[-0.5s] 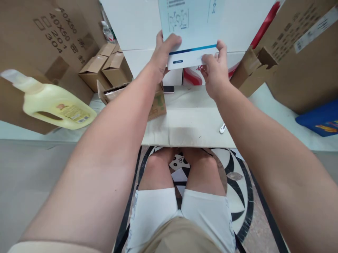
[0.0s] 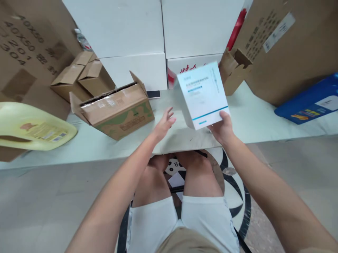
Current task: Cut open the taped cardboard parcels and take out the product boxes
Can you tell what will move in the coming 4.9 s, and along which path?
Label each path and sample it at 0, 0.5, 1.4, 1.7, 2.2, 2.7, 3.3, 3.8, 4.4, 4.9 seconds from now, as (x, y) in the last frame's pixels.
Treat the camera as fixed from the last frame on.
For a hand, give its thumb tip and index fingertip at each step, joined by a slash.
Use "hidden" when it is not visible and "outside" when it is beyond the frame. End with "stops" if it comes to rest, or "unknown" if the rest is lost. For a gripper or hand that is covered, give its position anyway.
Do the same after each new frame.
cardboard carton with green print: (116, 111) (116, 111) (116, 111) (116, 111) (116, 111) (108, 121) (203, 66) (258, 95) (242, 79) (232, 74)
white and blue product box: (202, 96) (235, 102) (233, 87) (229, 79) (227, 71) (227, 71) (227, 71) (227, 71) hidden hidden
left hand: (175, 118)/(172, 108) (171, 138)/(169, 130) stops
right hand: (218, 110)/(215, 102) (252, 105)/(251, 111) (247, 86)/(240, 93) (240, 77)/(237, 84) (183, 91)/(183, 88) (136, 100)/(140, 100) (237, 100)/(234, 93) (291, 107)/(295, 102) (267, 82)/(252, 87) (216, 96)/(219, 92)

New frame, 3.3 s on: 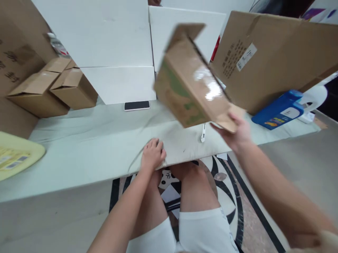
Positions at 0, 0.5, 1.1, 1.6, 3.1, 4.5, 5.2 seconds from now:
cardboard carton with green print: (193, 83) (240, 107) (224, 92) (215, 88) stops
narrow plain cardboard parcel: (75, 88) (75, 88) (75, 88) (75, 88) (77, 90) (161, 131) (167, 136)
white utility knife: (203, 134) (203, 134) (203, 134) (203, 134) (203, 134) (203, 134) (217, 131)
left hand: (162, 150)/(162, 144) (161, 149)/(162, 144) (161, 149)/(161, 144) (162, 151)/(162, 145) (87, 94)/(58, 88) (146, 140)/(139, 131) (148, 143)/(143, 133)
right hand: (225, 113)/(222, 108) (267, 118)/(268, 114) (245, 97)/(233, 100) (204, 107)/(206, 104) (170, 151)/(168, 142) (182, 140)/(182, 137) (216, 132)/(215, 121)

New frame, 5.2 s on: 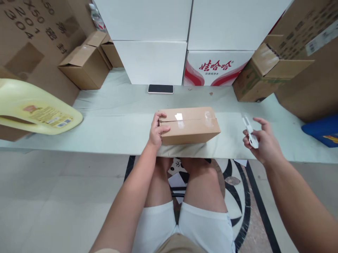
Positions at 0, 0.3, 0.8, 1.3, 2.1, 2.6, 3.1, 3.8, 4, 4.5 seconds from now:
white utility knife: (250, 132) (252, 123) (210, 126) (208, 128) (215, 126) (256, 120) (246, 116) (248, 111) (254, 112) (267, 125)
right hand: (249, 134)/(251, 120) (252, 120)/(246, 107) (194, 126)/(190, 121) (194, 128)/(192, 128) (197, 126)/(195, 126) (226, 115)/(232, 118) (222, 111)/(227, 117) (222, 104)/(227, 114) (225, 106)/(229, 116) (246, 116)/(244, 122)

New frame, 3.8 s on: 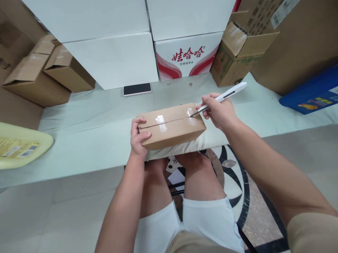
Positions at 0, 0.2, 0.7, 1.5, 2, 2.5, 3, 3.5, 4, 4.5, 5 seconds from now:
narrow plain cardboard parcel: (171, 126) (172, 126) (172, 126) (172, 128) (174, 132) (175, 128) (176, 124) (158, 113) (91, 104) stops
white utility knife: (222, 98) (227, 99) (246, 108) (211, 126) stops
yellow snack box: hidden hidden hidden (169, 125) (169, 125) (169, 125) (166, 127) (241, 59) (197, 128) (180, 148) (153, 50)
left hand: (150, 133)/(144, 123) (149, 133)/(144, 124) (148, 133)/(143, 124) (152, 145)/(144, 141) (165, 154)/(159, 136) (141, 137)/(139, 135) (157, 144)/(153, 134) (131, 133)/(129, 132) unknown
right hand: (197, 95)/(205, 104) (200, 97)/(207, 106) (226, 101)/(225, 108) (213, 125)/(205, 127) (203, 138)/(187, 137) (195, 119)/(202, 123) (184, 127)/(180, 120) (246, 90)/(248, 80) (207, 131)/(203, 126) (200, 147)/(194, 140) (168, 63)/(169, 63)

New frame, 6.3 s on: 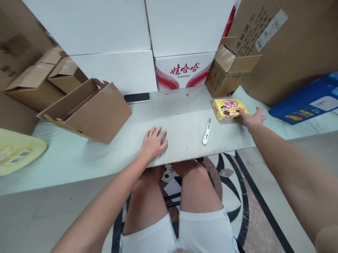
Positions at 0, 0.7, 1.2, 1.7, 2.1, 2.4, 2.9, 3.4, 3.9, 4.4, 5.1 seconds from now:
narrow plain cardboard parcel: (91, 112) (91, 112) (91, 112) (91, 112) (94, 118) (92, 124) (121, 95) (247, 97) (234, 86) (230, 82) (229, 82)
yellow snack box: (229, 108) (229, 98) (218, 83) (208, 80) stops
right hand: (238, 113)/(247, 109) (239, 103)/(238, 100) (221, 92)/(224, 88) unknown

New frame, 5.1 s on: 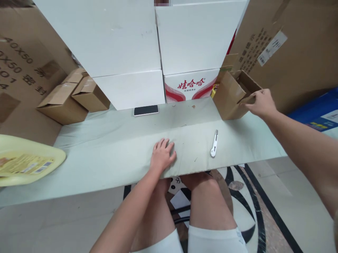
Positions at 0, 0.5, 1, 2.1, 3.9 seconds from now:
narrow plain cardboard parcel: (236, 95) (235, 95) (232, 91) (221, 96) (221, 96)
right hand: (242, 106)/(248, 100) (239, 105)/(248, 101) (233, 93)/(247, 93) (175, 159)/(176, 153) (176, 158)/(175, 153)

